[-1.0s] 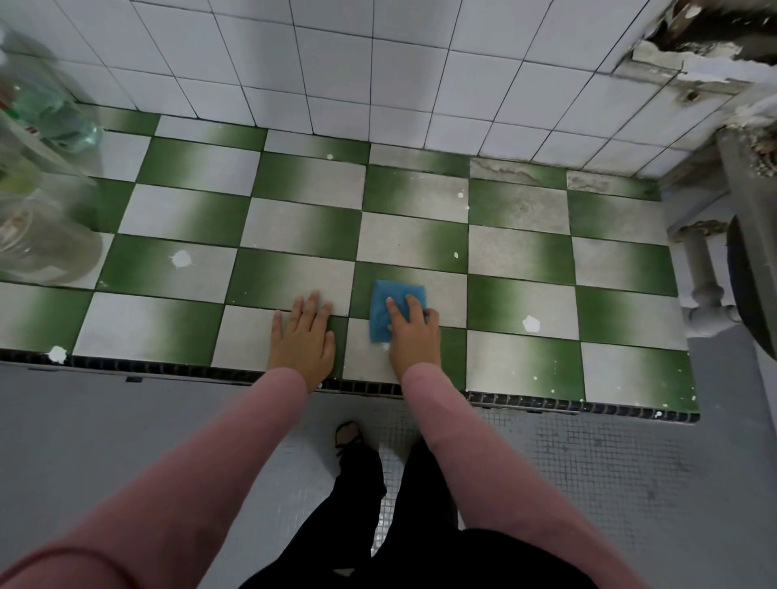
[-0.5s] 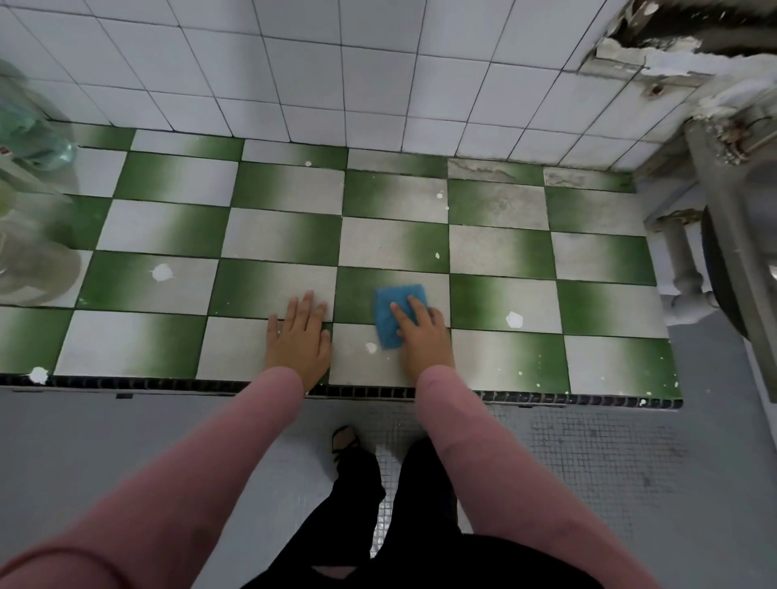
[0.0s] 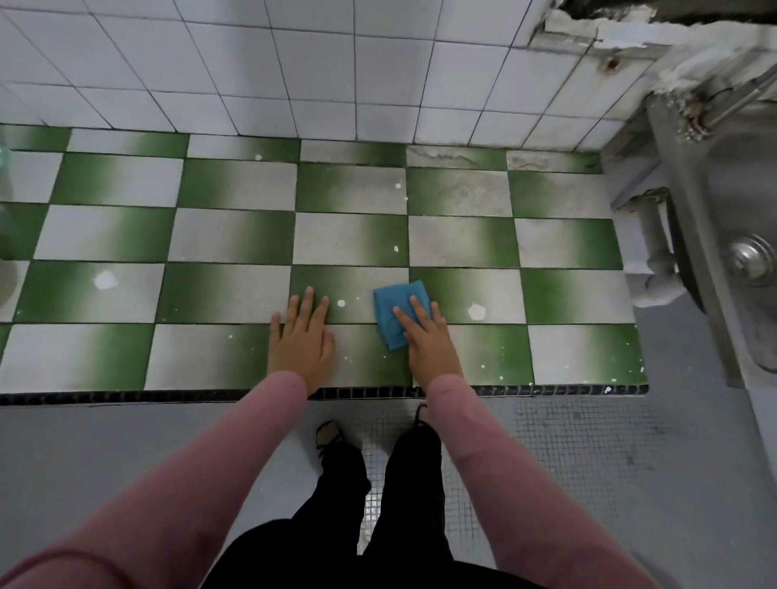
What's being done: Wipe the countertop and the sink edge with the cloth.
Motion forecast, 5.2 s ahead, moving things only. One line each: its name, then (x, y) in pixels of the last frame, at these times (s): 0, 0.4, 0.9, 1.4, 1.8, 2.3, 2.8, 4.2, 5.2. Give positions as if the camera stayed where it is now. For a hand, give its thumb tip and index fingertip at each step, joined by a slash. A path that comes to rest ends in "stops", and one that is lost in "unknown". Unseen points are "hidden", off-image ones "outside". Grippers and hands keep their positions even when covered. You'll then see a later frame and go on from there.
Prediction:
blue cleaning cloth: (402, 312) (463, 294) (449, 294) (441, 303) (437, 301) (475, 226) (702, 188) outside outside
left hand: (326, 327)/(320, 294) (369, 320)/(357, 288) (372, 318)/(359, 288) (378, 306)/(369, 278) (393, 290)/(384, 262) (455, 237)/(444, 194) (698, 174)/(692, 160) outside outside
right hand: (416, 343)/(400, 310) (462, 314)/(465, 282) (458, 317)/(447, 282) (457, 309)/(480, 306) (453, 304)/(462, 295) (494, 223)/(498, 204) (752, 195)/(739, 168) outside outside

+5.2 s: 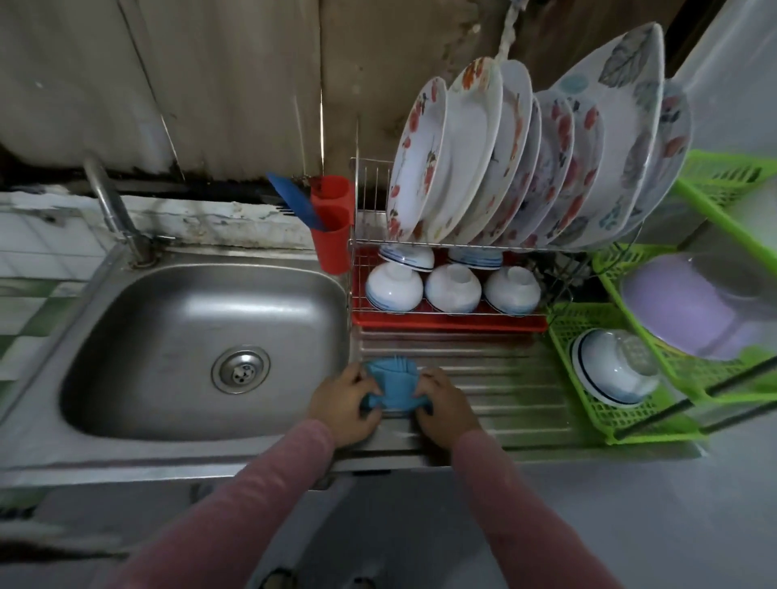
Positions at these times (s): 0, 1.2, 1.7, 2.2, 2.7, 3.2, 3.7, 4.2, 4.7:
left hand: (378, 411)/(375, 399) (361, 376)/(355, 372) (367, 371)/(360, 376) (375, 378)/(374, 367) (379, 396)/(380, 364) (379, 396)/(368, 364) (370, 383)/(370, 377) (376, 369)/(367, 356) (374, 384)/(373, 353)
right hand: (424, 413)/(416, 400) (419, 370)/(421, 369) (422, 373)/(426, 374) (408, 363)/(412, 352) (390, 388)/(390, 360) (400, 386)/(400, 370) (387, 407)/(392, 370) (400, 363)/(401, 361) (385, 385)/(387, 356)

